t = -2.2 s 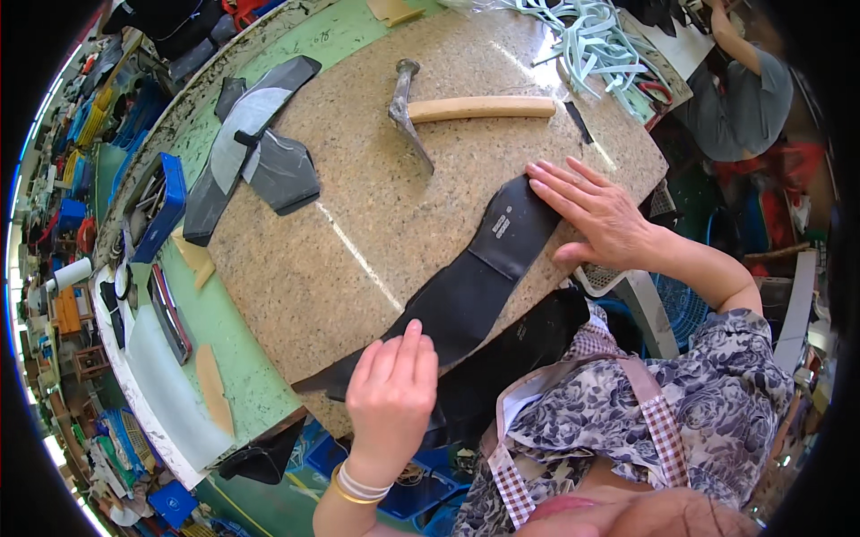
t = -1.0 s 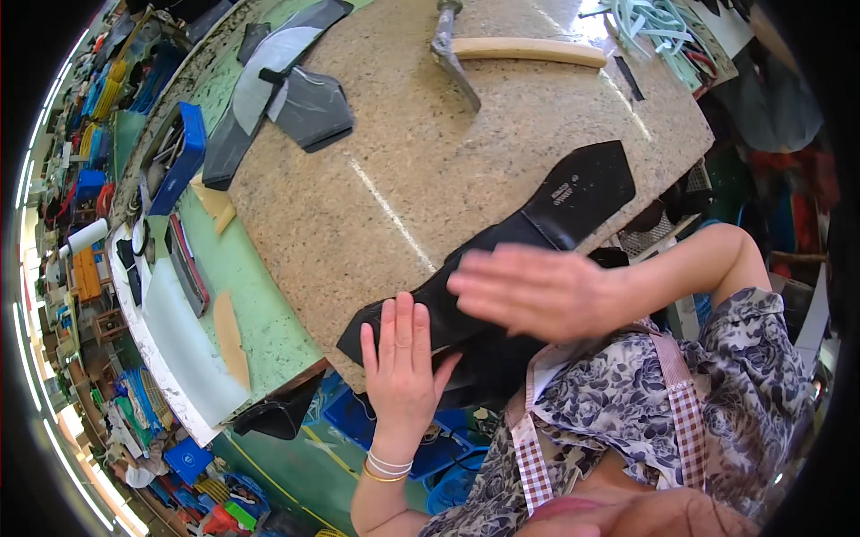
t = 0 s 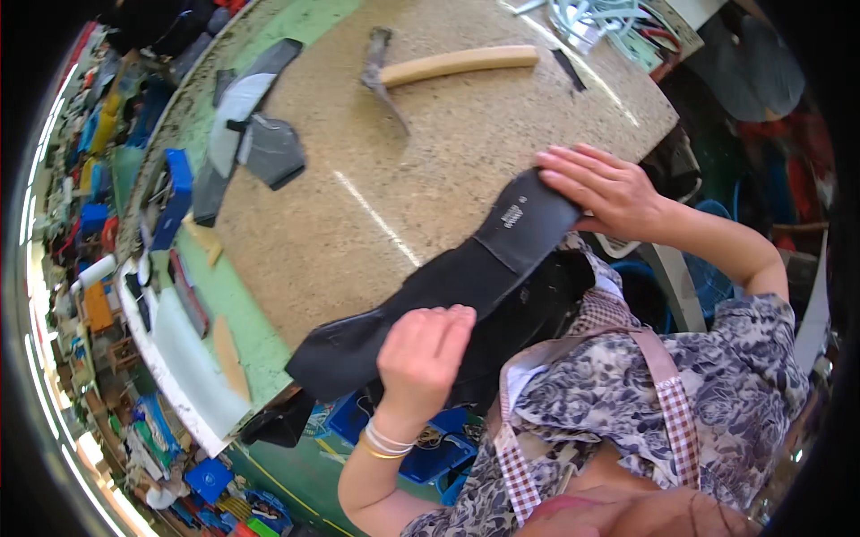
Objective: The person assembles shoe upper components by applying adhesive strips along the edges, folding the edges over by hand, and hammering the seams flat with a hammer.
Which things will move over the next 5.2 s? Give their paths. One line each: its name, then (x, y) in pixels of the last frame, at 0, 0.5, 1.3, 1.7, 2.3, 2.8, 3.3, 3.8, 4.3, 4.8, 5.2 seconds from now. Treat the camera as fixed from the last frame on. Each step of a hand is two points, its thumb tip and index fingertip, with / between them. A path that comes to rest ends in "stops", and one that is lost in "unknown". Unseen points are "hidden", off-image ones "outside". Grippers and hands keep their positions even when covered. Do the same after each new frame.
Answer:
black and grey leather shoe upper: (232, 117) (229, 106) (404, 303) (416, 307) (429, 290) (432, 282) (442, 309) (460, 302) (464, 314) stops
hammer with wooden handle: (427, 67) (427, 67) (427, 67) (427, 67) (427, 67) (427, 67) (427, 67) (451, 68) (581, 192) (566, 194) (549, 210)
left hand: (467, 341)/(471, 319) (219, 147)/(221, 137) (372, 317)/(360, 292) (372, 361)/(367, 349) (392, 361)/(392, 344) (381, 347)/(381, 331) (372, 323)/(367, 299) (477, 259)/(470, 219) (476, 265)/(475, 224) (473, 275)/(475, 240) (465, 302)/(465, 269)
right hand: (573, 239)/(542, 184) (346, 172)/(316, 149) (427, 263)/(387, 233) (486, 315)/(452, 283) (393, 266)/(398, 245) (416, 281)/(376, 237) (500, 240)/(477, 212) (399, 104)/(362, 76) (551, 250)/(527, 219) (545, 240)/(509, 216) (538, 252)/(492, 212)

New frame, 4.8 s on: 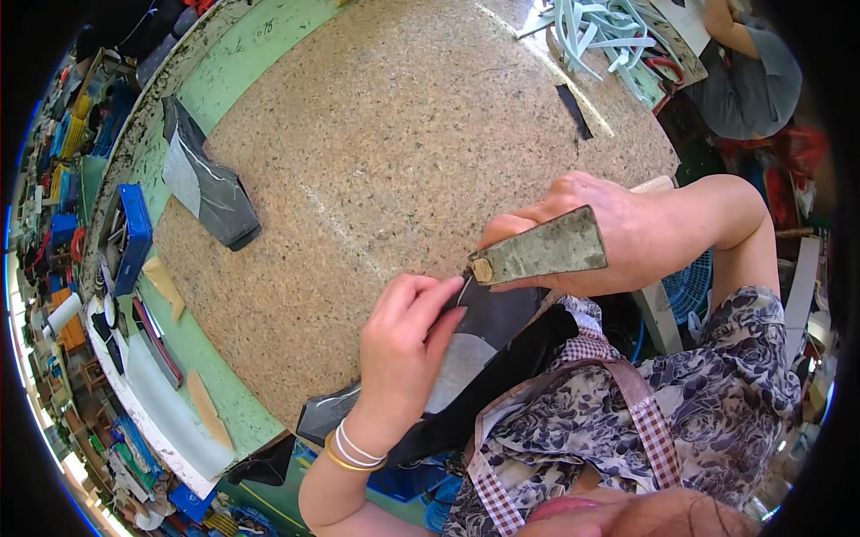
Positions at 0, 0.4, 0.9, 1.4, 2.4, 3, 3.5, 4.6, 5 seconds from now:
black and grey leather shoe upper: (457, 357) (459, 356) (457, 364) (449, 382) (476, 285) (465, 301) (456, 339) stops
hammer with wooden handle: (554, 239) (537, 255) (527, 279) (515, 314) (503, 303) (477, 339) (377, 137) (408, 117) (408, 117)
pale blue adhesive strip: hidden hidden hidden hidden hidden hidden hidden (457, 308) (425, 348)
left hand: (458, 313)/(459, 280) (450, 339)/(450, 308) (433, 362)/(432, 332) (419, 378)/(417, 357) (421, 362)/(423, 344) (402, 382)/(393, 376) (488, 352)/(461, 309) (416, 291)/(454, 256) (388, 377)/(380, 368)
right hand: (532, 283)/(496, 262) (525, 293)/(479, 257) (511, 324)/(483, 294) (511, 343)/(477, 325) (492, 330)/(444, 306) (469, 375)/(433, 359) (351, 185)/(315, 170) (544, 304)/(512, 276) (497, 302)/(491, 293)

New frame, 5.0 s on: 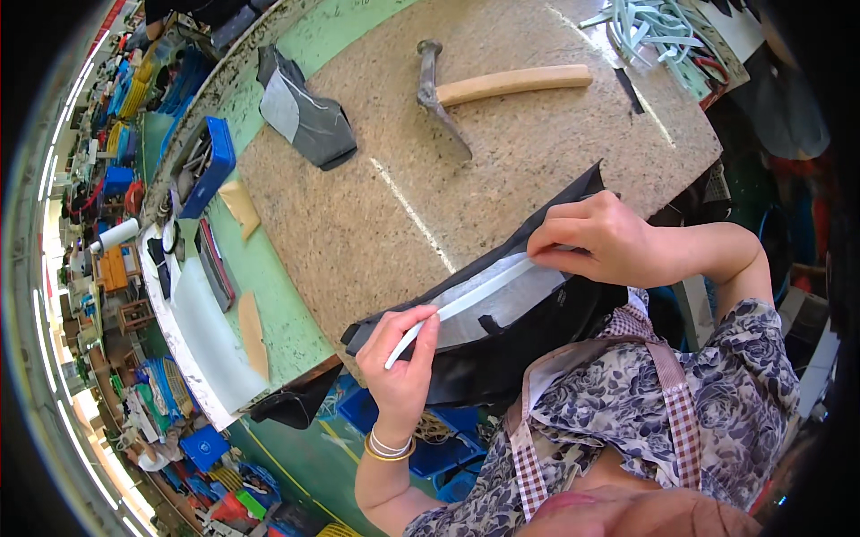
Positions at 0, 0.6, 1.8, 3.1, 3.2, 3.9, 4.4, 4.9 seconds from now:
black and grey leather shoe upper: (484, 298) (484, 298) (464, 312) (489, 285) (488, 283) (484, 289) (469, 293) (487, 284)
pale blue adhesive strip: (473, 295) (492, 280) (466, 287) hidden hidden hidden (411, 311) hidden
left hand: (433, 321)/(427, 311) (437, 324)/(466, 295) (436, 345)/(414, 330) (500, 314)/(508, 283) (510, 315)/(512, 298) (450, 342)/(456, 305) (400, 330)/(307, 284) (387, 345)/(399, 328)
right hand: (545, 261)/(541, 251) (567, 232)/(570, 222) (525, 311)/(485, 291) (595, 256)/(572, 245) (597, 248)/(573, 240) (579, 259)/(566, 159) (468, 306)/(441, 290) (505, 341)/(453, 314)

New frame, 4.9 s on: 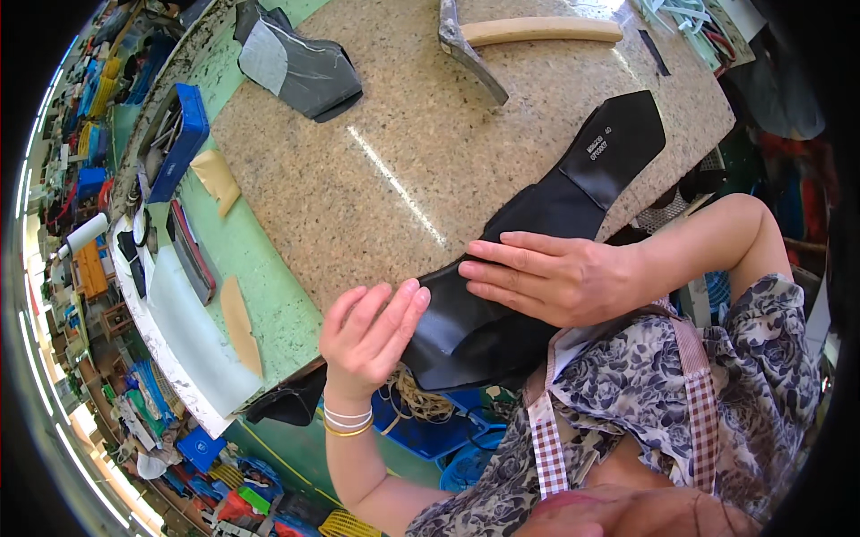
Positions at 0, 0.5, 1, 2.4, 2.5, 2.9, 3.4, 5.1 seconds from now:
black and grey leather shoe upper: (292, 64) (292, 64) (292, 64) (514, 211) (465, 225) (492, 219) (526, 216) (556, 235)
left hand: (406, 317)/(420, 296) (480, 322)/(458, 283) (519, 318)/(526, 277) (489, 290)/(508, 274) (505, 310)/(522, 289) (505, 294)/(522, 266) (462, 235)/(478, 218) (467, 265)/(468, 244)
right hand: (537, 304)/(482, 277) (565, 268)/(533, 245) (590, 272)/(555, 257) (481, 136)/(459, 170) (489, 222)/(477, 206) (484, 185)/(492, 172) (483, 203)/(477, 191) (620, 180)/(562, 135)

